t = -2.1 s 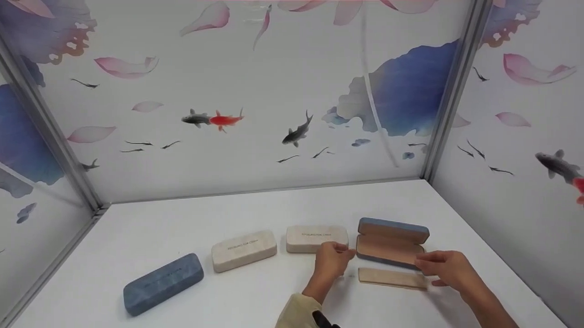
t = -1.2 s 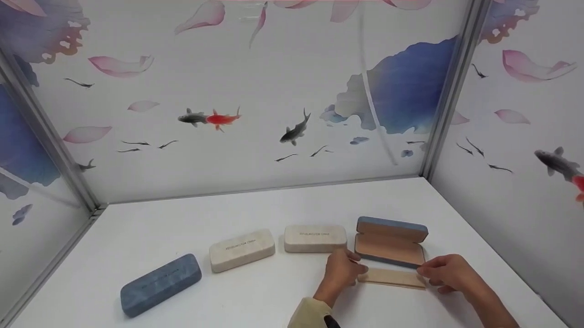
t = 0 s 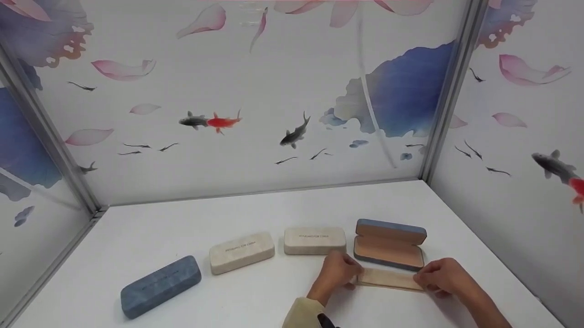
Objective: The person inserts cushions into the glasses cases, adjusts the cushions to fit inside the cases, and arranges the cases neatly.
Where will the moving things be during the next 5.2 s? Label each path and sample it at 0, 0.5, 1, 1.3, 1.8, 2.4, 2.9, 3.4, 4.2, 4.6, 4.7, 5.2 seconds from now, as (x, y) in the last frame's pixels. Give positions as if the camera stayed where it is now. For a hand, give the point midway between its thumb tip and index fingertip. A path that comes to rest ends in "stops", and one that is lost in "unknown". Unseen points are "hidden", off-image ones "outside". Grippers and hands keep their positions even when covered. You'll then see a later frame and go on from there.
folded beige cloth cushion: (389, 279) (386, 276) (382, 271) (382, 267) (379, 265) (381, 259) (386, 254) (388, 245) (389, 249) stops
left hand: (364, 271) (361, 267) (356, 263) (356, 259) (353, 253) (356, 249) (361, 243) (362, 236) (363, 239) stops
right hand: (418, 278) (416, 273) (411, 267) (408, 263) (405, 264) (409, 259) (414, 254) (416, 244) stops

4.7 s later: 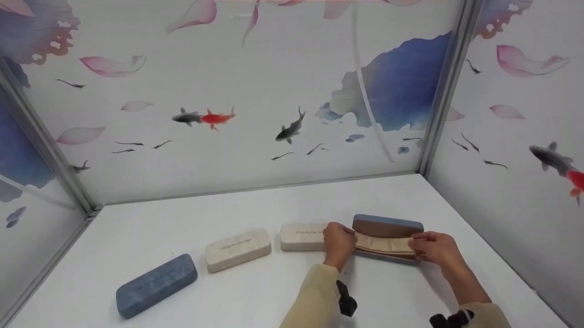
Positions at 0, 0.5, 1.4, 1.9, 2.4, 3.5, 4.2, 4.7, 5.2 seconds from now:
left hand: (356, 236) (357, 237) (355, 236) (355, 237) (357, 238) (364, 217) (363, 217) (363, 220) (364, 223)
right hand: (414, 240) (414, 241) (415, 242) (414, 242) (415, 244) (429, 222) (423, 227) stops

